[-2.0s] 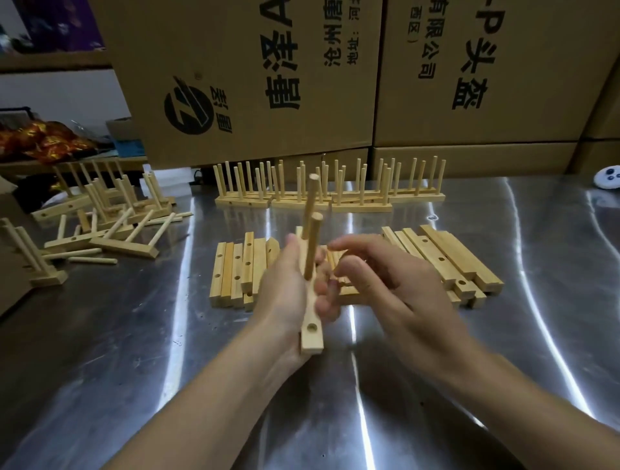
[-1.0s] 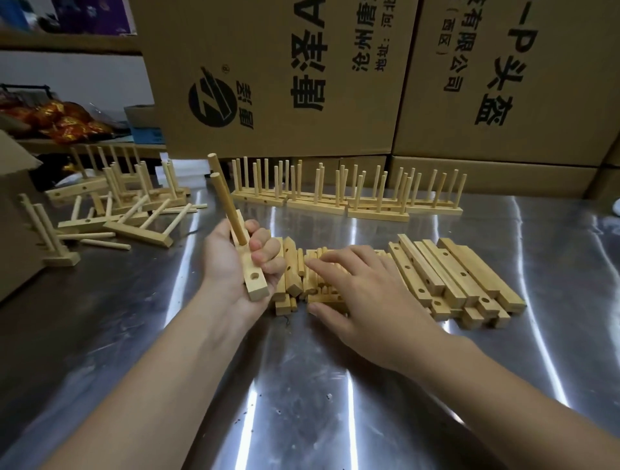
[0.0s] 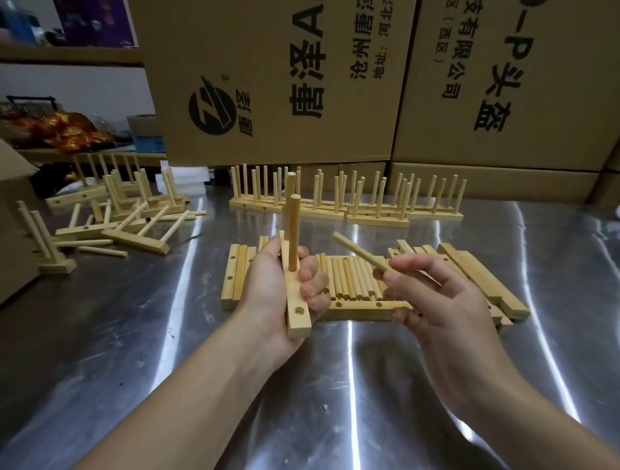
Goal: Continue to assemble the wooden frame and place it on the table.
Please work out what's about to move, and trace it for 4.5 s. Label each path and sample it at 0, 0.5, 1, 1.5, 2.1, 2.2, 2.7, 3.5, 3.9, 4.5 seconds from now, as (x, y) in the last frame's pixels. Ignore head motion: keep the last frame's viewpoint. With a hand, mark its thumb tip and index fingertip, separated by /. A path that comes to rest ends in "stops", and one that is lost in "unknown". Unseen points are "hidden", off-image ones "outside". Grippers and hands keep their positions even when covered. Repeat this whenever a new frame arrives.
wooden base bar with pegs: (294, 279) (295, 286) (296, 288) (304, 281) (320, 278) (321, 282) (334, 279) (319, 262) (419, 180) (444, 225)
wooden dowel: (364, 254) (373, 256) (389, 281) (359, 327) (324, 338) (322, 340) (320, 343) (386, 262) (492, 163) (456, 202)
left hand: (291, 234)/(308, 252) (295, 241)/(312, 258) (293, 241)/(310, 259) (301, 225)/(321, 254) (321, 208)/(339, 246) (322, 211)/(338, 247) (338, 202)/(353, 250) (274, 218)/(315, 240) (371, 253)/(395, 283) (386, 252)/(410, 311)
right hand: (384, 275)/(390, 267) (374, 282)/(355, 257) (364, 296)/(369, 276) (337, 333)/(341, 332) (332, 335)/(333, 365) (327, 335)/(328, 367) (324, 332)/(326, 379) (353, 297)/(348, 294) (463, 201)/(456, 202) (471, 231)/(473, 233)

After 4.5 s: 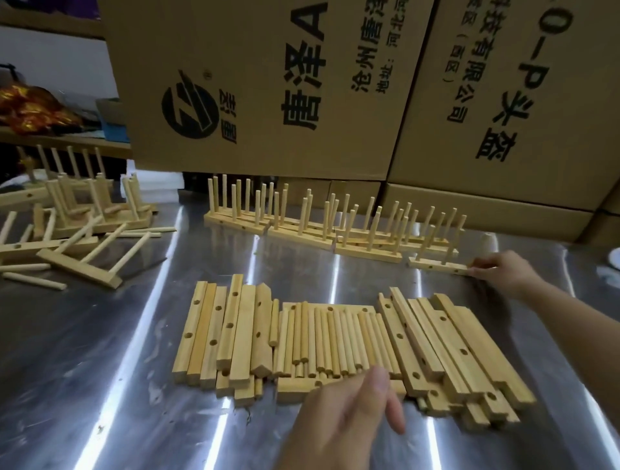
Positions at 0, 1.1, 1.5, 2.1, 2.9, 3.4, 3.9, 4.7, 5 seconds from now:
wooden bar with three holes: (325, 389) (344, 404) (346, 437) (482, 342) (468, 335) (441, 327) (321, 469) (327, 466) (327, 466)
left hand: (388, 370)/(410, 429) (265, 298)/(270, 341) (277, 302)/(276, 348) (259, 296)/(269, 338) (175, 278)/(195, 302) (174, 277)/(193, 302) (185, 276)/(202, 304) (314, 383)/(302, 327) (296, 395)/(294, 330)
right hand: (467, 273)/(470, 275) (387, 406)/(380, 379) (386, 432)/(385, 419) (477, 339)/(476, 336) (468, 341)/(484, 332) (456, 331)/(462, 310) (354, 463)/(348, 440) (378, 413)/(382, 427) (378, 411)/(378, 424)

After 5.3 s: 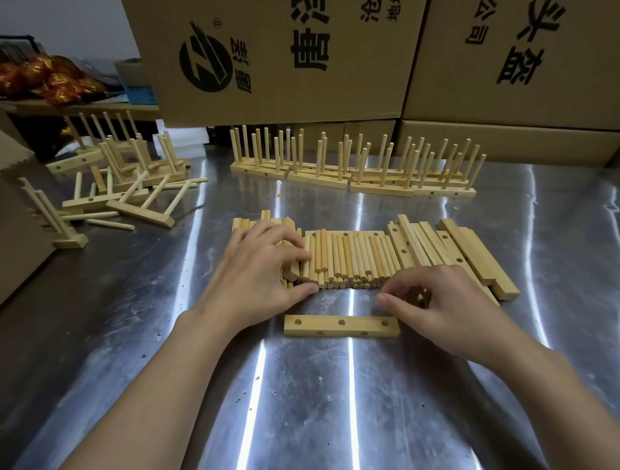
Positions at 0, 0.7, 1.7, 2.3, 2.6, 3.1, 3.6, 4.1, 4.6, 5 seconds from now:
wooden bar with three holes: (342, 326) (342, 326) (342, 326) (342, 326) (342, 326) (342, 326) (354, 322) (349, 312) stops
wooden dowel: hidden hidden (354, 234) (364, 226) (361, 227) (402, 244) (399, 283) (391, 281) (391, 285) (391, 287)
left hand: (320, 286)/(313, 252) (333, 291)/(338, 265) (312, 221)/(329, 216) (330, 223)/(329, 208) (320, 221)/(323, 216) (368, 268)/(370, 264) (380, 324)/(371, 308) (375, 311)/(368, 297) (373, 310)/(365, 295) (371, 307)/(367, 292)
right hand: (380, 296)/(381, 306) (377, 300)/(376, 312) (382, 259)/(383, 248) (393, 249)/(395, 241) (398, 249)/(404, 236) (413, 238)/(401, 238) (400, 270)/(400, 282) (386, 276)/(392, 286) (380, 281)/(381, 255) (378, 277)/(389, 275)

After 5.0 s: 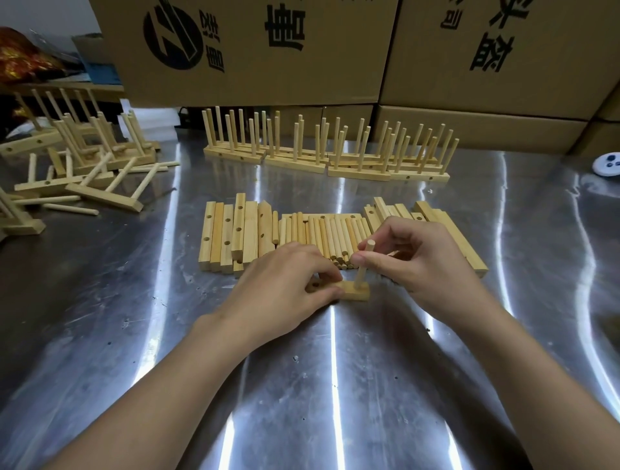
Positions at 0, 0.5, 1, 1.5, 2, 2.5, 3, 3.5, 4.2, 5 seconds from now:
wooden bar with three holes: (325, 290) (327, 290) (325, 293) (293, 329) (295, 327) (320, 306) stops
wooden dowel: (365, 264) (367, 264) (365, 268) (327, 266) (302, 255) (286, 254) (285, 255) (284, 253) (284, 255) (281, 262)
left hand: (347, 286)/(344, 273) (347, 288)/(343, 276) (349, 291)/(343, 277) (333, 303)/(303, 284) (310, 270)/(301, 270) (303, 267)/(279, 272) (303, 268)/(279, 273) (302, 270)/(277, 275) (302, 271)/(274, 276) (315, 255)/(304, 224)
right hand: (352, 254)/(364, 252) (353, 262)/(370, 261) (405, 205)/(394, 218) (381, 238)/(405, 251) (368, 250)/(390, 253) (356, 258)/(372, 261) (348, 256)/(360, 263) (347, 249)/(364, 262) (334, 270)/(327, 247) (382, 218)/(377, 212)

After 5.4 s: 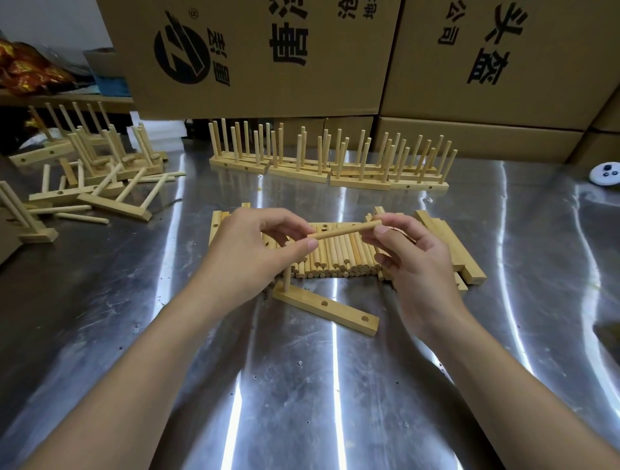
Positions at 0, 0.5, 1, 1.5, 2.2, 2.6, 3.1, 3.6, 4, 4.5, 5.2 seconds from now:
wooden bar with three holes: (324, 307) (324, 307) (324, 307) (324, 307) (328, 273) (304, 271) (295, 272) (297, 276) (297, 278) (297, 278) (298, 284)
wooden dowel: (287, 271) (287, 271) (287, 271) (287, 264) (330, 222) (338, 206) (355, 229) (356, 236) (352, 238) (352, 238) (351, 247)
wooden dowel: (345, 230) (343, 231) (348, 230) (376, 238) (361, 262) (347, 273) (344, 285) (342, 287) (342, 286) (313, 278) (312, 284)
left hand: (314, 242)/(313, 238) (312, 239)/(311, 233) (315, 237)/(315, 237) (312, 278)/(309, 242) (313, 252)/(305, 243) (299, 205)/(319, 217) (311, 206)/(338, 218) (313, 209)/(339, 222) (308, 211)/(335, 224) (309, 207)/(337, 218) (311, 218)/(336, 235)
right hand: (377, 231)/(374, 224) (379, 226)/(375, 228) (383, 220)/(386, 222) (376, 222)/(362, 233) (345, 258)/(340, 254) (326, 267)/(315, 261) (319, 279)/(320, 267) (317, 286)/(318, 279) (314, 277)/(318, 294) (318, 272)/(317, 300) (316, 277)/(319, 298)

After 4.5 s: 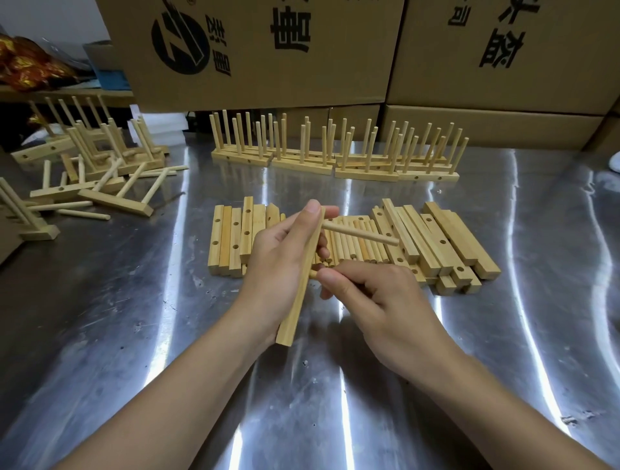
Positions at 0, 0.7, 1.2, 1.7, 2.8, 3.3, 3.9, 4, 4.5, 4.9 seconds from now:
wooden bar with three holes: (301, 275) (303, 281) (310, 285) (310, 285) (320, 293) (321, 305) (322, 305) (323, 308) (325, 313) (325, 316)
wooden dowel: (359, 233) (358, 242) (366, 247) (362, 239) (382, 250) (384, 259) (392, 258) (394, 264) (391, 271) (391, 271)
wooden dowel: (318, 275) (317, 281) (339, 283) (361, 284) (371, 302) (371, 311) (374, 312) (377, 317) (376, 325) (378, 326)
left hand: (313, 200)/(343, 211) (316, 212)/(342, 229) (324, 213)/(351, 229) (319, 218)/(348, 231) (328, 217)/(361, 236) (350, 234)/(373, 245) (359, 235)/(362, 263) (359, 239)/(355, 269) (363, 246)/(354, 275) (361, 240)/(355, 284)
right hand: (323, 268)/(322, 298) (321, 274)/(324, 295) (330, 269)/(331, 310) (326, 277)/(330, 286) (430, 212)/(344, 227) (402, 217)/(334, 236) (427, 202)/(335, 227) (430, 207)/(338, 227) (429, 209)/(342, 241) (416, 210)/(337, 240)

